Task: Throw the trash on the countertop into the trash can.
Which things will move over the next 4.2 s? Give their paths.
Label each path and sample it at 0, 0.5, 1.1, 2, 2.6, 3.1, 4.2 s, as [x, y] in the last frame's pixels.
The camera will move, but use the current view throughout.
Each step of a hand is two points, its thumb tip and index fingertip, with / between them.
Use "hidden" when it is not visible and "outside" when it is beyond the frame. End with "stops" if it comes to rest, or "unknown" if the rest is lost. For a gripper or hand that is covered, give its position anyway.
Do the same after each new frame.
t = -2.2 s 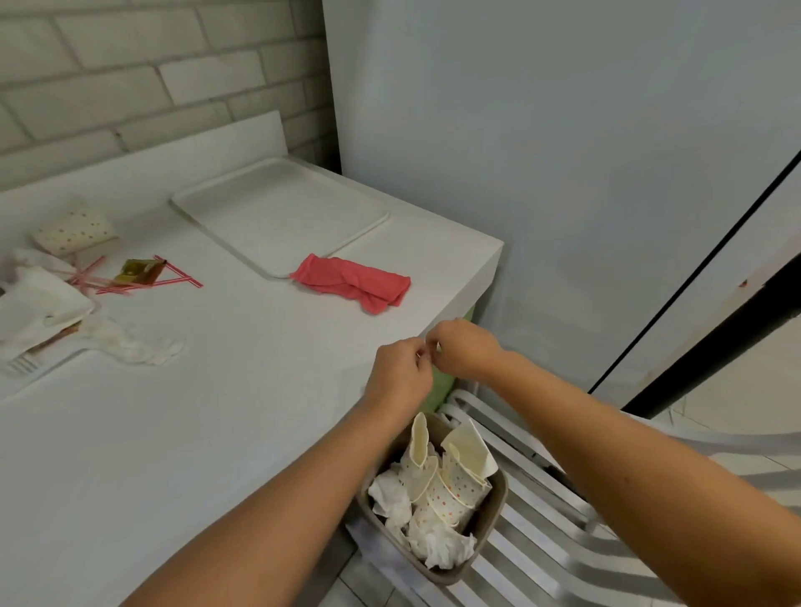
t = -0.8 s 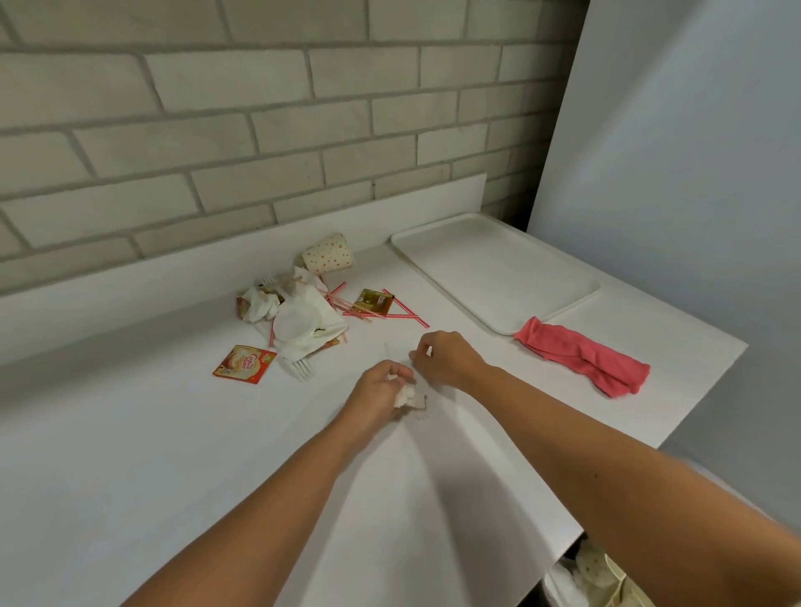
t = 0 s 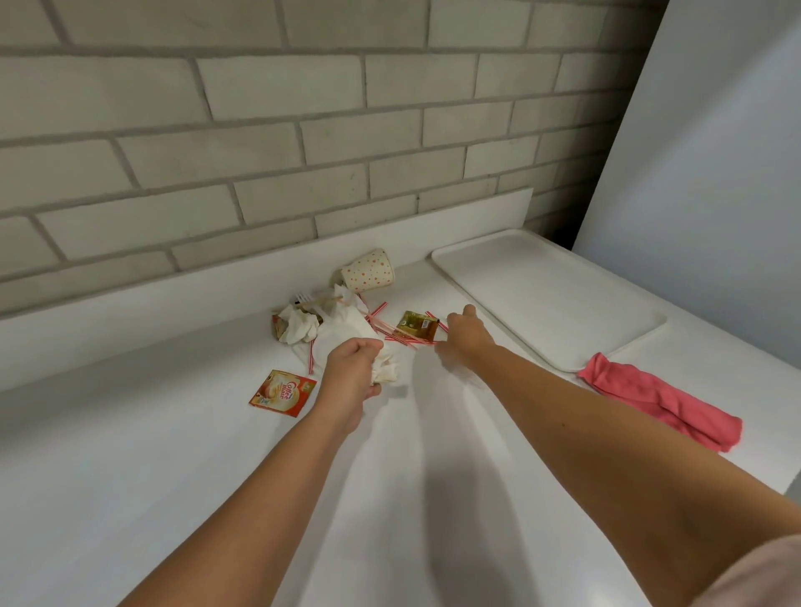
crumpled stained napkin: [386, 368] [400, 380] [504, 418] outside hidden hidden hidden
pair of red straws: [437, 323] [454, 363] [546, 411] outside outside outside outside
left hand: [374, 349]/[384, 348] [389, 353]/[398, 353] [482, 381]/[487, 385] outside outside/[653, 600] outside [790, 532]/[798, 526]
right hand: [446, 343]/[451, 329] [462, 366]/[467, 361] [548, 432]/[552, 436] outside outside outside [797, 596]/outside

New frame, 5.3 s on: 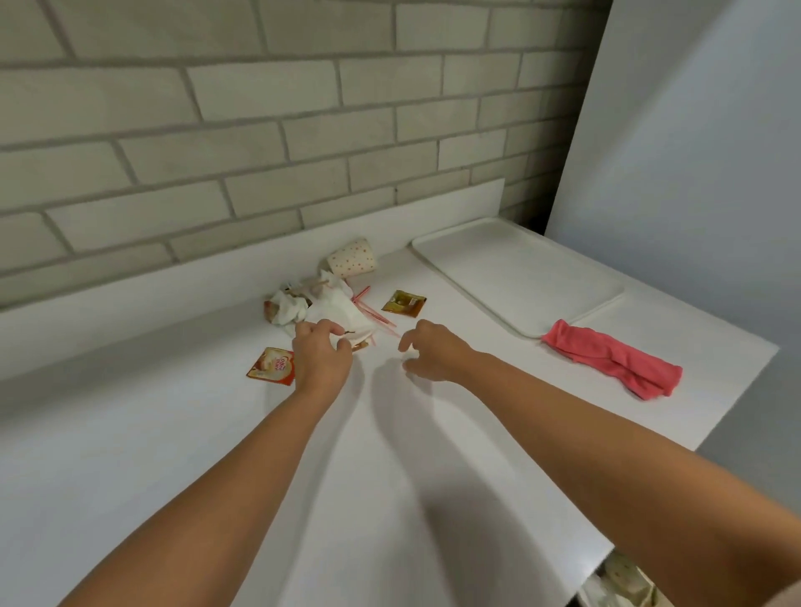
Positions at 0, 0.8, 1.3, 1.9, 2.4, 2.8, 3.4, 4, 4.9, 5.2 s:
white paper napkin: [337, 310] [337, 296] [284, 295] [246, 328] [254, 333] [272, 325] [388, 336] [497, 429] [693, 597] [674, 587]
round white plastic lid: hidden [374, 309] [374, 309] [323, 319] [309, 359] [333, 355] [480, 347] [757, 446] outside outside
white plastic fork: [328, 366] [328, 366] [328, 366] [328, 366] [365, 373] [400, 380] [466, 393] [705, 502] hidden hidden
left hand: [339, 338]/[342, 332] [314, 322]/[316, 317] [277, 292]/[287, 273] [236, 319]/[241, 311] [238, 319]/[247, 314] [259, 309]/[270, 304] [387, 310]/[399, 307] [696, 394]/[699, 441] [691, 588]/[701, 579] [677, 583]/[677, 571]
right hand: [402, 358]/[398, 344] [373, 262]/[375, 270] [296, 290]/[291, 297] [329, 321]/[339, 312] [310, 363]/[319, 340] [339, 360]/[332, 335] [490, 353]/[479, 337] [749, 439]/[721, 427] outside outside

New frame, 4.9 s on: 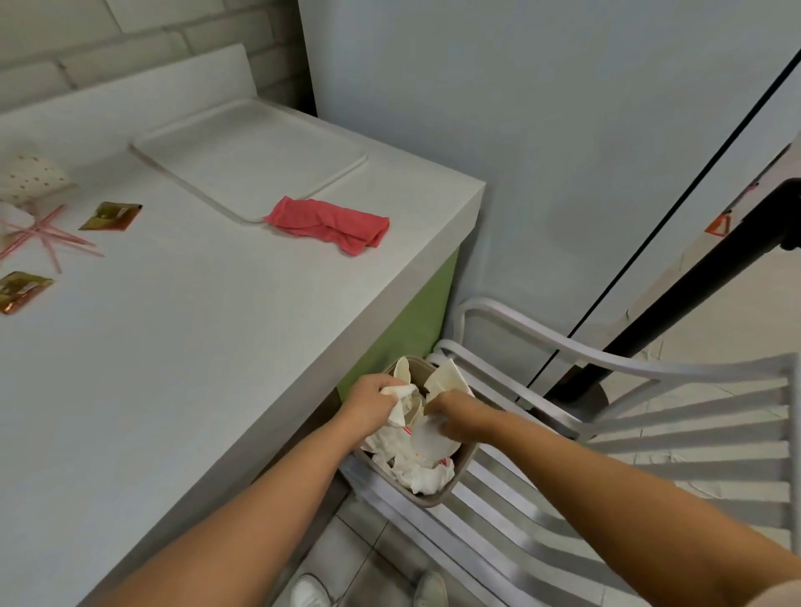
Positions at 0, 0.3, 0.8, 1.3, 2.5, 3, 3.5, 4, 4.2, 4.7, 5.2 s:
round white plastic lid: [434, 438] [431, 469] [439, 454] stops
gold and orange creamer packet: [20, 290] [20, 290] [20, 290] [20, 290] [20, 290] [20, 290] [10, 293] [26, 309] [25, 316] [45, 296] [39, 282]
left hand: [391, 397]/[406, 387] [386, 397]/[392, 388] [404, 406]/[404, 386] [396, 392]/[392, 364] [273, 284]/[284, 289] [46, 297]/[52, 302] outside outside outside outside outside
right hand: [442, 419]/[425, 413] [444, 449]/[422, 443] [398, 420]/[387, 386] [404, 427]/[395, 416] [307, 386]/[331, 383] [97, 331]/[109, 333] [32, 308]/outside [27, 308]/[8, 293] [30, 312]/[4, 303] [18, 260]/[10, 260] [23, 225]/[38, 229]

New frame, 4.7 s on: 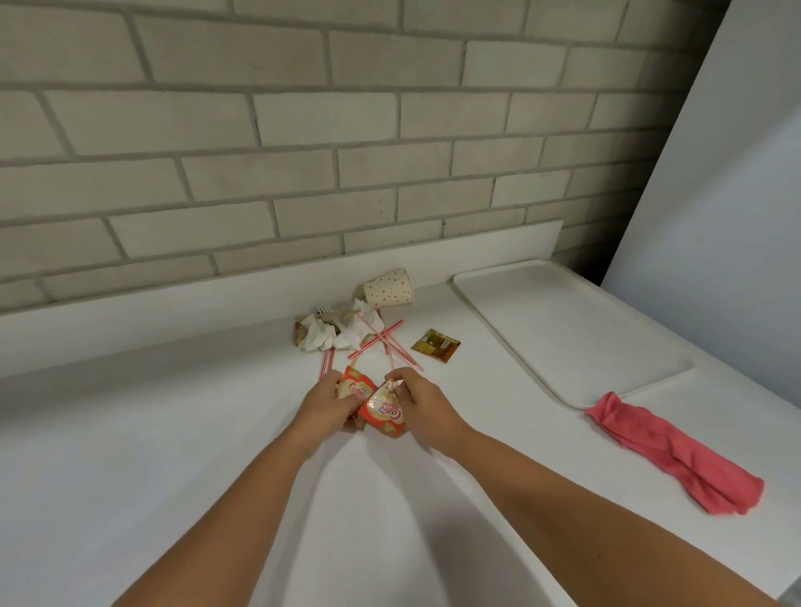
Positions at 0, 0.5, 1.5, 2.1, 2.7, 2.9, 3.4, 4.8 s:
orange creamer packet: [354, 387] [360, 365] [341, 362] [416, 364] [538, 431] [594, 461] outside outside
gold and orange creamer packet: [386, 409] [378, 388] [361, 383] [432, 392] [554, 470] [614, 506] outside hidden
bunch of red and pink straws: [386, 342] [383, 337] [400, 354] [508, 407] [599, 437] [630, 456] outside hidden
left hand: [361, 391]/[358, 385] [374, 377]/[368, 368] [357, 372]/[351, 357] [429, 378]/[427, 365] [553, 463]/[567, 463] [618, 498]/[634, 503] outside outside
right hand: [399, 384]/[386, 377] [396, 345]/[397, 347] [436, 389]/[436, 374] [554, 411]/[556, 425] [668, 487]/[655, 488] [696, 505]/[687, 519] outside outside

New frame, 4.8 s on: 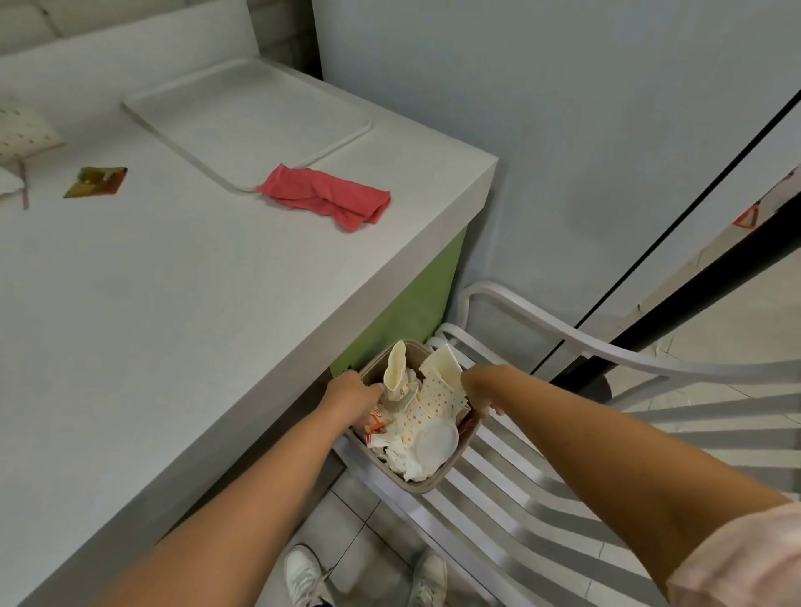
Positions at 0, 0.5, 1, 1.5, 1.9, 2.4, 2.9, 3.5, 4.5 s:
crumpled white tissue: [9, 183] [9, 183] [9, 183] [9, 183] outside [57, 190] [6, 149] outside outside
gold foil packet: [96, 181] [96, 181] [96, 181] [96, 181] [96, 181] [96, 181] [92, 185] outside outside
wooden stirrer and red straw: outside outside outside outside outside outside outside outside [29, 171]
left hand: [381, 386]/[356, 386] [392, 345]/[386, 353] [212, 265]/[233, 270] outside/[7, 269] outside outside/[3, 186] outside outside outside
right hand: [477, 410]/[477, 405] [437, 365]/[457, 366] [242, 279]/[266, 277] [47, 283]/[47, 258] [26, 262]/[21, 235] [57, 225]/[51, 211] [80, 175]/[80, 156] outside [65, 178]/[51, 179]

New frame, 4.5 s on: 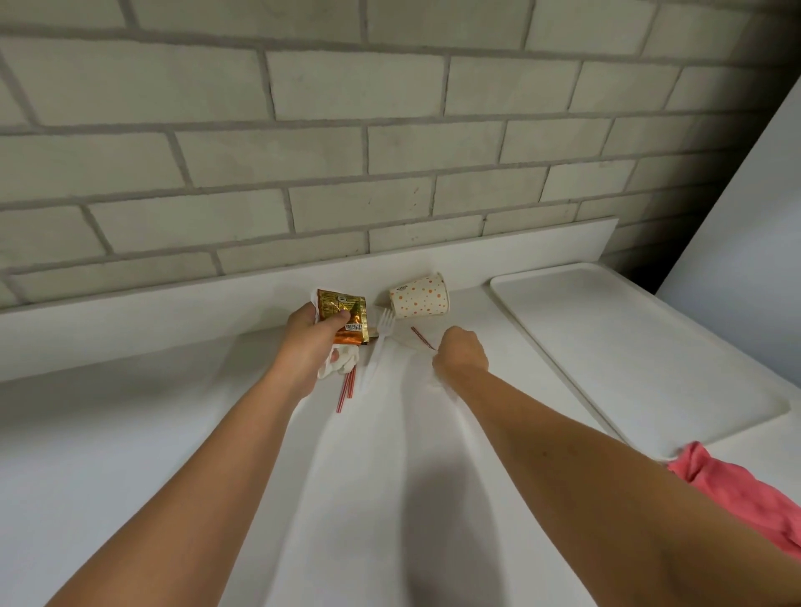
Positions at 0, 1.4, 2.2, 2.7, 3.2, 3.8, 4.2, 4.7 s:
crumpled white tissue: [320, 344] [570, 518] outside outside outside outside outside hidden
gold foil packet: [343, 317] [614, 483] outside hidden hidden hidden hidden hidden
wooden stirrer and red straw: [427, 342] outside outside hidden hidden hidden hidden hidden
left hand: [347, 311]/[349, 309] [613, 476]/[616, 467] outside outside outside outside [626, 584]/[638, 580] [384, 441]/[385, 437]
right hand: [452, 358]/[442, 356] [796, 566]/[737, 514] outside outside outside outside outside [473, 530]/[480, 510]

